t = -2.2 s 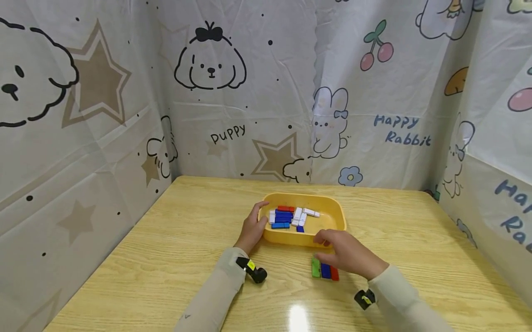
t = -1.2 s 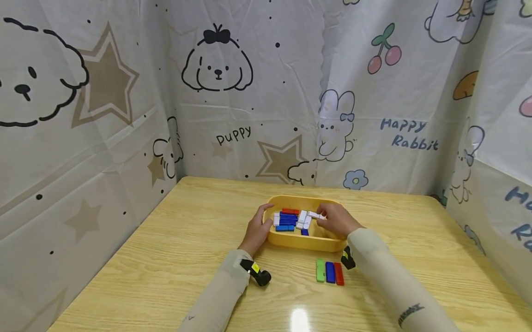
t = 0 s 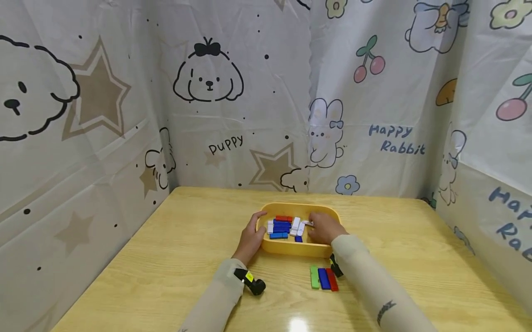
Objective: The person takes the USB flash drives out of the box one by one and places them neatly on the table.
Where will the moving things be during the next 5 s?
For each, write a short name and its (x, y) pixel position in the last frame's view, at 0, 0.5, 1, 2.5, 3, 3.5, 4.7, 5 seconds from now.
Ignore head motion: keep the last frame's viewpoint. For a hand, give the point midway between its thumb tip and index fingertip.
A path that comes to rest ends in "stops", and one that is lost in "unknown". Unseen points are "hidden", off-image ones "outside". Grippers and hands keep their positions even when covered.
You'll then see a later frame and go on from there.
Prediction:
white USB flash drive: (308, 223) (309, 226) (310, 228) (309, 224) (306, 225) (306, 241) (306, 277) (307, 277)
right hand: (302, 225) (301, 228) (300, 228) (296, 225) (294, 228) (297, 243) (296, 275) (297, 276)

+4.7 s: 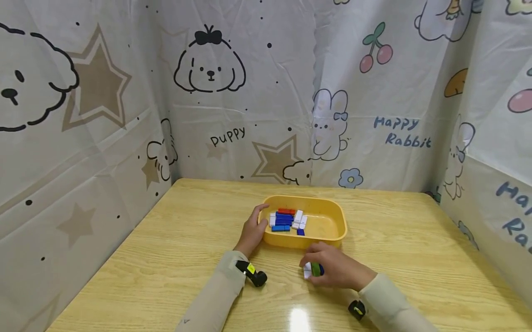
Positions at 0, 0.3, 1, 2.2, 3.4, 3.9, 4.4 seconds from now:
right hand: (297, 269) (299, 270) (297, 270) (299, 270) (296, 239) (291, 219) (291, 217)

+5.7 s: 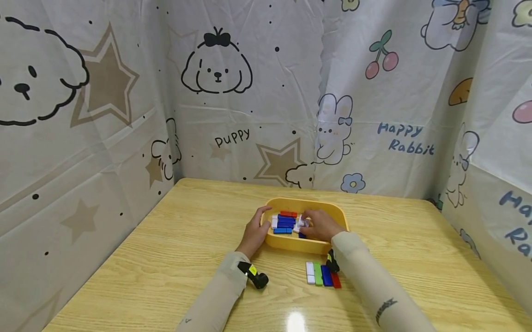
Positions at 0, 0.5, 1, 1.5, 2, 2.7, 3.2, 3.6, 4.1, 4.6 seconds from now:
white USB flash drive: (301, 220) (301, 221) (301, 222) (302, 224) (303, 224) (302, 222) (299, 219) (303, 221) (307, 248) (303, 266)
right hand: (293, 224) (293, 224) (293, 225) (293, 225) (293, 225) (292, 223) (291, 217) (295, 221) (299, 247) (295, 263)

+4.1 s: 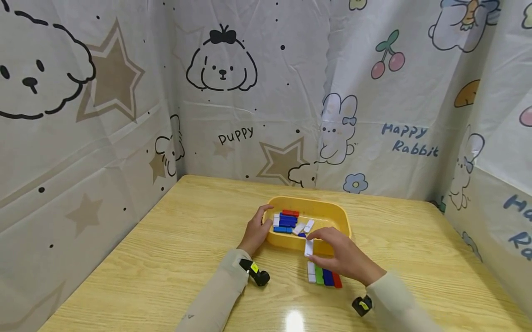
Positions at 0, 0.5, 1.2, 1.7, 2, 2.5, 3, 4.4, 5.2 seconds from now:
white USB flash drive: (309, 247) (305, 265) (305, 270) stops
right hand: (301, 246) (297, 261) (295, 265) (294, 268) (294, 268) (295, 266) (295, 266) (301, 225) (298, 225)

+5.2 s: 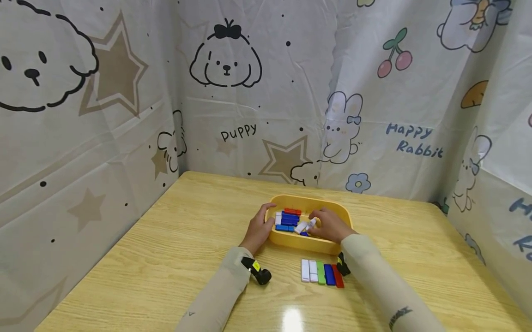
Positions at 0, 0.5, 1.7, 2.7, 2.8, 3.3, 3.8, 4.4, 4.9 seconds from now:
white USB flash drive: (312, 224) (312, 226) (314, 226) (312, 221) (312, 220) (316, 226) (318, 241) (300, 268) (297, 269)
right hand: (301, 224) (300, 227) (302, 228) (300, 222) (300, 222) (305, 226) (307, 241) (291, 265) (287, 267)

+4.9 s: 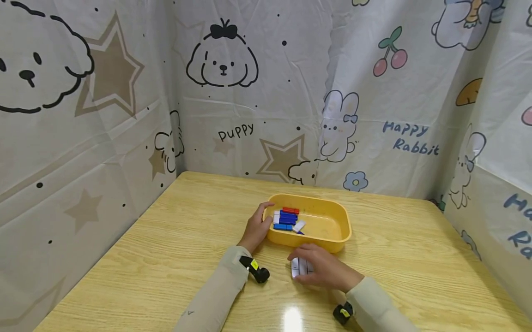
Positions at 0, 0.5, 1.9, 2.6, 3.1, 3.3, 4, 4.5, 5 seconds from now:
right hand: (285, 266) (286, 266) (286, 265) (286, 254) (290, 229) stops

